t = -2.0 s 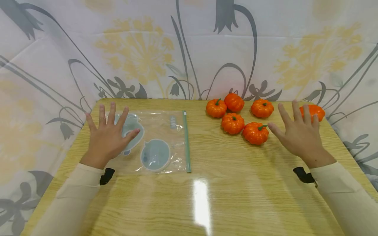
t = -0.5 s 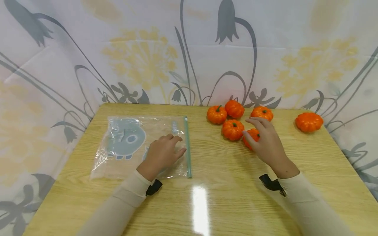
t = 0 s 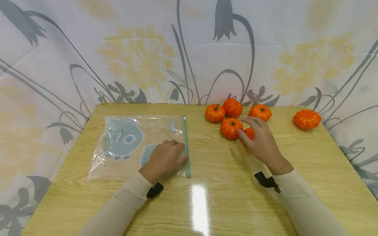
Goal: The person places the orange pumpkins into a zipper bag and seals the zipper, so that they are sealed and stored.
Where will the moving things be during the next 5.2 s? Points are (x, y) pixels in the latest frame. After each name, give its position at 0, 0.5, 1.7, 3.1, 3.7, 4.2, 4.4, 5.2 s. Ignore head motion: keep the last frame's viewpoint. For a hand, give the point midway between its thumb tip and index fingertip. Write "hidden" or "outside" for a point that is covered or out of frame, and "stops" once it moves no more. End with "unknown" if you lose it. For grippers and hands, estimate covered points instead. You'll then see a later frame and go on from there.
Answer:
small orange pumpkin: (231, 128) (231, 128) (231, 128) (229, 130) (229, 132) (228, 134) stops
left hand: (188, 151) (189, 153) (189, 156) (189, 156) (191, 157) (191, 160) (190, 160) (187, 158)
right hand: (240, 126) (237, 125) (235, 129) (234, 130) (232, 132) (231, 134) stops

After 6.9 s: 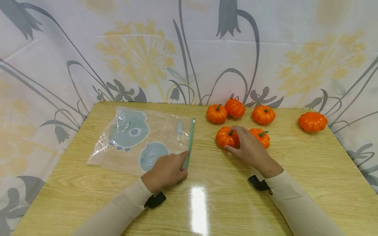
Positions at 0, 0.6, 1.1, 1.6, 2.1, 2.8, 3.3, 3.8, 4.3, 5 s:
clear zipper bag with blue cartoon print: (147, 142) (151, 140) (152, 140) (155, 141) (157, 141) (160, 142) (163, 145) (163, 148) stops
small orange pumpkin: (227, 138) (226, 139) (223, 140) (212, 145) (210, 146) (210, 147) (210, 148) (207, 150) stops
left hand: (188, 160) (190, 159) (192, 159) (194, 157) (196, 155) (198, 154) (201, 155) (204, 156) stops
right hand: (230, 138) (229, 139) (225, 141) (217, 145) (214, 146) (213, 147) (212, 150) (209, 152) stops

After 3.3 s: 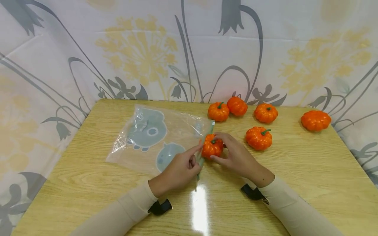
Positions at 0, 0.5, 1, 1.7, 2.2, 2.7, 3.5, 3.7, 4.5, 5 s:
clear zipper bag with blue cartoon print: (164, 143) (164, 146) (165, 146) (166, 147) (165, 147) (163, 148) (162, 149) (162, 149) stops
small orange pumpkin: (211, 146) (209, 148) (208, 148) (207, 149) (205, 150) (203, 149) (199, 149) (198, 149) (195, 148) (194, 149)

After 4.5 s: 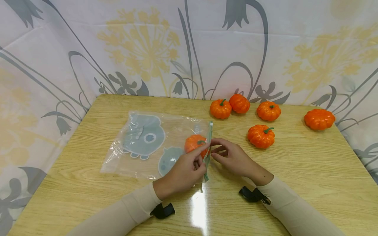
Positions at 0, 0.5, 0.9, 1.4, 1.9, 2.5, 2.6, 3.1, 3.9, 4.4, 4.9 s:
right hand: (210, 148) (210, 148) (214, 145) (220, 140) (224, 137) (228, 134) (228, 132) (224, 119) (220, 113) stops

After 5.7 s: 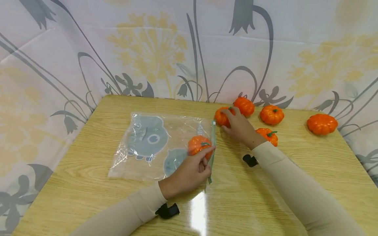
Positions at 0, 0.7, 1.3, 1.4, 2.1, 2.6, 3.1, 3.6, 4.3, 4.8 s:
small orange pumpkin: (225, 117) (227, 124) (229, 132) (229, 132) (228, 138) (226, 138) (225, 139) (223, 139) (220, 139) (218, 140)
right hand: (224, 119) (228, 126) (230, 133) (230, 134) (228, 138) (228, 138) (225, 139) (224, 139) stops

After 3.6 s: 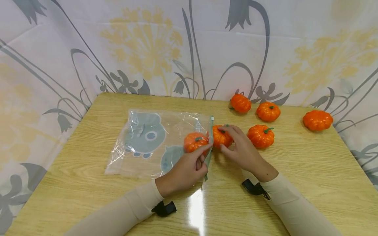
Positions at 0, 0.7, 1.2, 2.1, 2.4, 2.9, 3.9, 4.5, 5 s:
small orange pumpkin: (220, 136) (217, 137) (215, 137) (212, 138) (210, 139) (209, 140) stops
right hand: (221, 137) (220, 135) (219, 135) (216, 137) (215, 139) stops

